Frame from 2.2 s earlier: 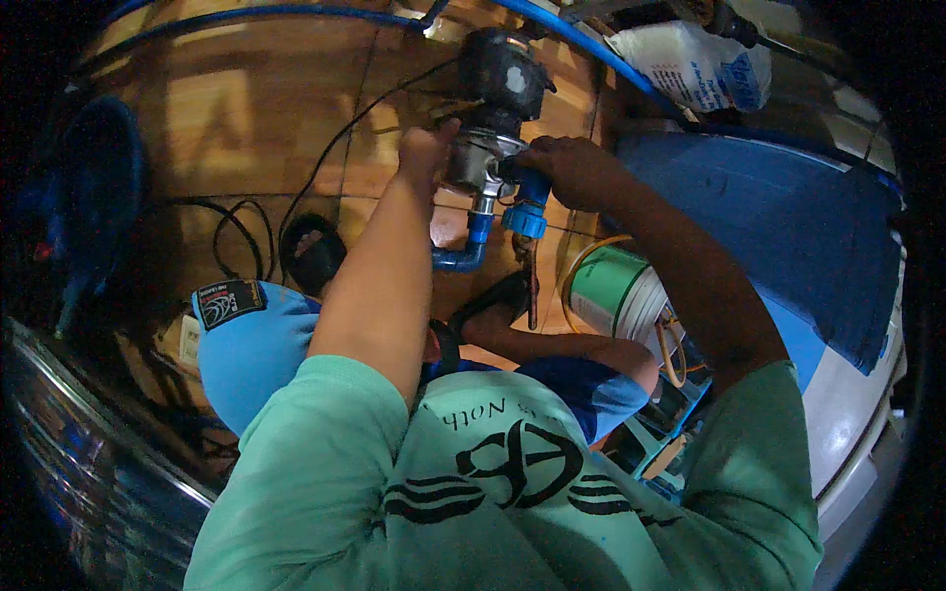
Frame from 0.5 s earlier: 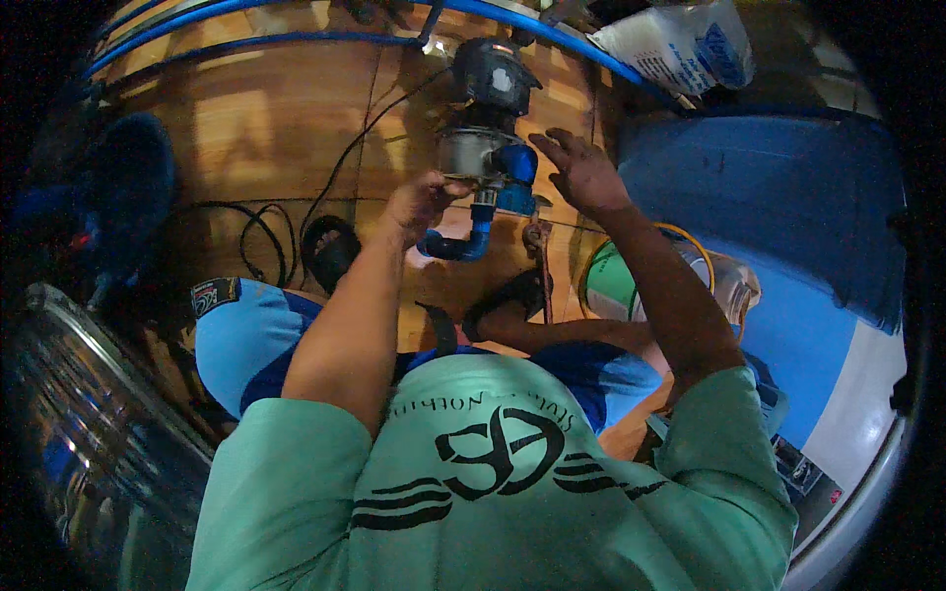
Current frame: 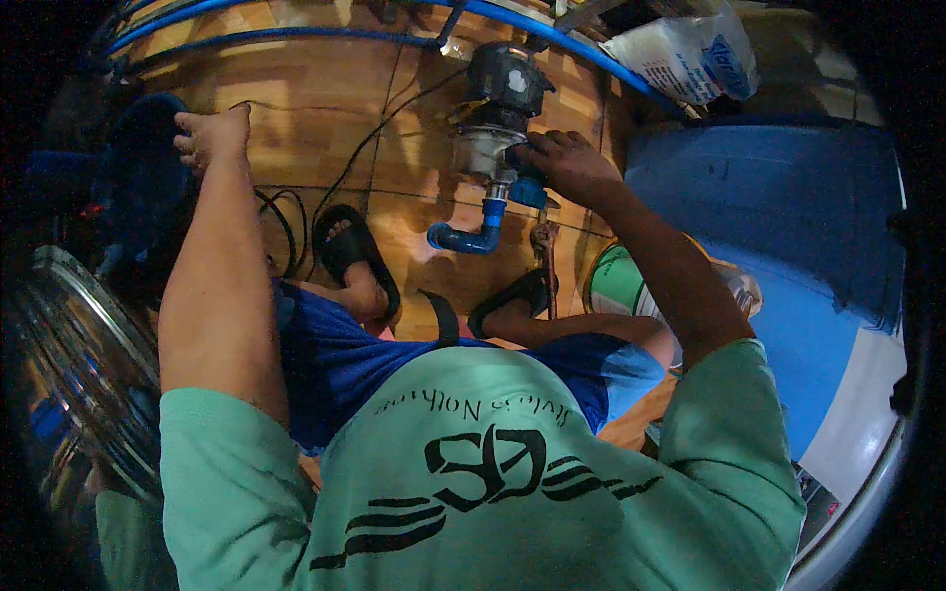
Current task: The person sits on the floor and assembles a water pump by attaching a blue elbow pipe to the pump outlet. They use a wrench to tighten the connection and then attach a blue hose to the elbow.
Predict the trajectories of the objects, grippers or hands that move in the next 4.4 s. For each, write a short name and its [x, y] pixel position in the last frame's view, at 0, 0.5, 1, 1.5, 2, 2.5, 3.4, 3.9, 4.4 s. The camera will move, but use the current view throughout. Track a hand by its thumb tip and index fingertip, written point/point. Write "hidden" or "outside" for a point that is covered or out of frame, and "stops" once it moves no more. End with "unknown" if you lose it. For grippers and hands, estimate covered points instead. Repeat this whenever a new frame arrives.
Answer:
blue elbow pipe with union nut: [528, 173] [514, 169] [527, 131] [535, 150] [541, 156] [523, 174] [521, 172] [510, 168] [520, 130]
thin dark string: [333, 109] [418, 115] stops
left hand: [252, 109]/[204, 123] [467, 262]/[458, 239] [467, 259]/[460, 233] [473, 264]/[462, 239] [479, 265]/[475, 236] [482, 264]/[480, 230] [331, 210]/[322, 217] [477, 263]/[465, 237] [478, 259]/[462, 238]
right hand: [541, 171]/[516, 150] [530, 180]/[521, 151] [508, 123]/[542, 143] [549, 169]/[506, 122] [537, 178]/[552, 163] [524, 155]/[510, 170] [542, 190]/[507, 152] [515, 199]/[512, 156] [492, 119]/[529, 124]

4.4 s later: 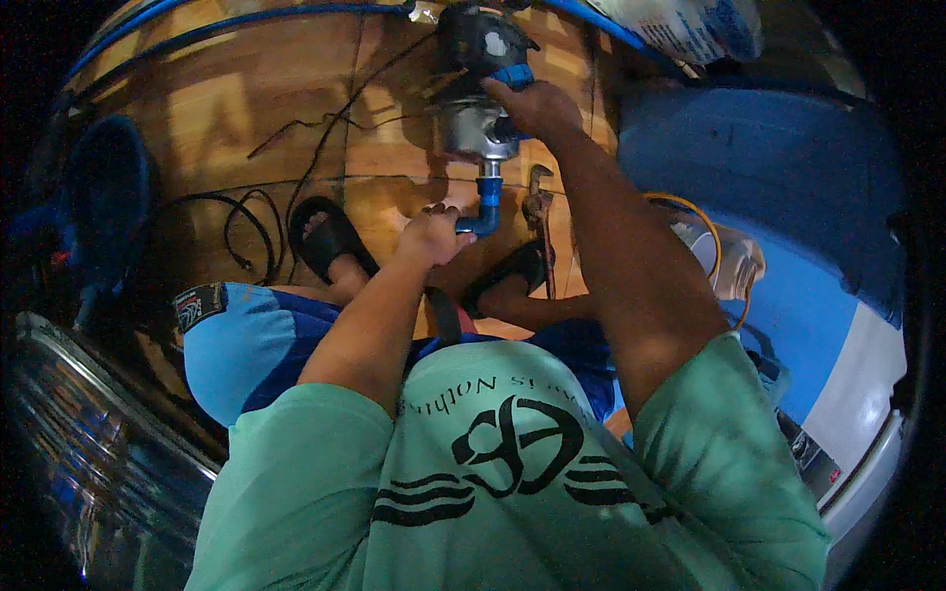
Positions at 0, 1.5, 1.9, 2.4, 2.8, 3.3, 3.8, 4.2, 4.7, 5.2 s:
blue elbow pipe with union nut: [511, 100] [485, 104] [485, 104] [485, 104] [487, 105] [506, 107] [523, 111] [523, 111] [508, 132] [505, 132]
rusty pipe wrench: [541, 222] [524, 218] [534, 222] [539, 141] [524, 157] [499, 190] [528, 167] [523, 156] [475, 189] [530, 168]
left hand: [472, 238]/[454, 216] [478, 53]/[480, 9] [469, 76]/[467, 16] [443, 66]/[473, 12] [440, 73]/[475, 12] [467, 74]/[477, 14] [480, 72]/[479, 11] [477, 70]/[478, 12] [488, 73]/[485, 14] [484, 75]/[482, 13]
right hand: [479, 90]/[520, 93] [523, 237]/[540, 233] [535, 241]/[545, 235] [554, 164]/[542, 175] [543, 176]/[534, 178] [505, 202]/[491, 213] [536, 182]/[525, 203] [536, 172]/[535, 191] [475, 201]/[453, 213] [535, 172]/[528, 186]

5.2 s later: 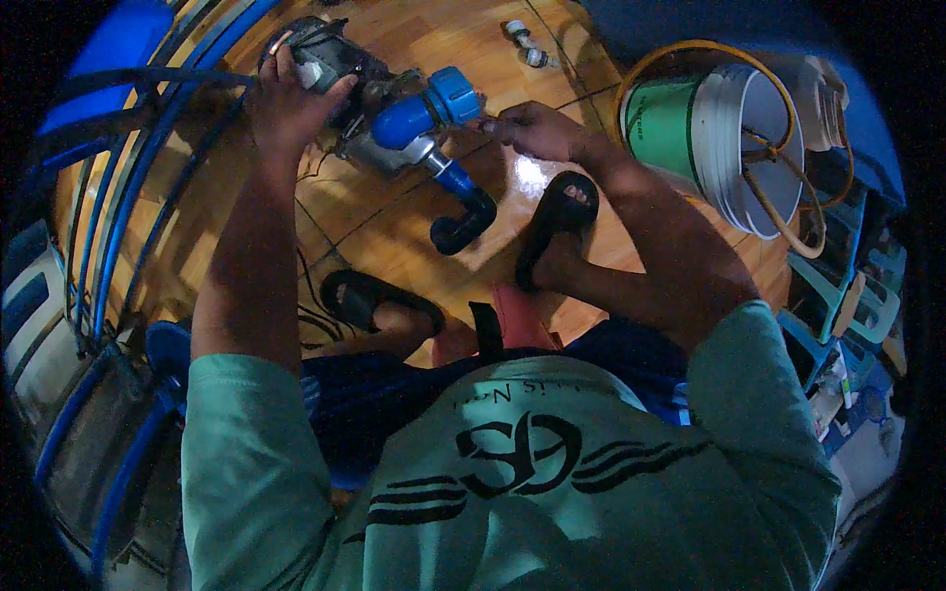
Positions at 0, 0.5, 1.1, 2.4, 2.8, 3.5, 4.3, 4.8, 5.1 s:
blue elbow pipe with union nut: [421, 112] [421, 112] [427, 104] [430, 135] [425, 141] [425, 141] [425, 141] [392, 174] [374, 181]
rusty pipe wrench: [479, 126] [468, 135] [468, 135] [451, 179] [485, 131] [437, 96] [442, 131] [431, 176] [423, 196]
right hand: [481, 132]/[496, 143] [485, 140]/[496, 143] [487, 144]/[502, 156] [457, 192]/[456, 210] [495, 153]/[499, 173] [470, 98]/[484, 100] [477, 146]/[490, 156] [452, 205]/[447, 206] [428, 221]/[423, 235]

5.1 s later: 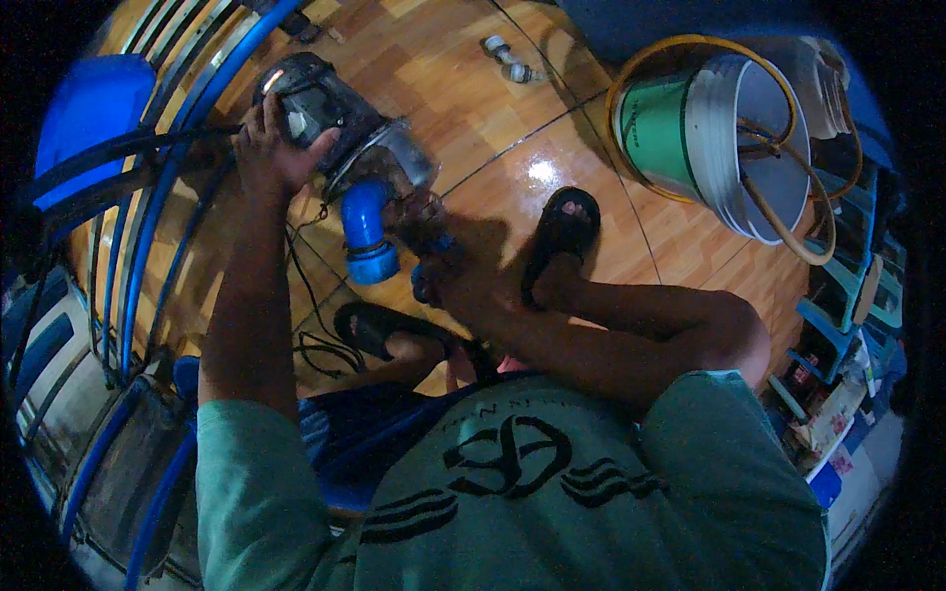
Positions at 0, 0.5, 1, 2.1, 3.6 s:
blue elbow pipe with union nut: [365, 229] [366, 229] [366, 229] [353, 215] [341, 190]
rusty pipe wrench: [418, 232] [438, 144] [406, 154] [443, 163] [436, 190]
right hand: [425, 258]/[423, 269] [468, 162]/[483, 165] [443, 154]/[463, 143] [462, 181]/[478, 188] [456, 210]/[469, 227]

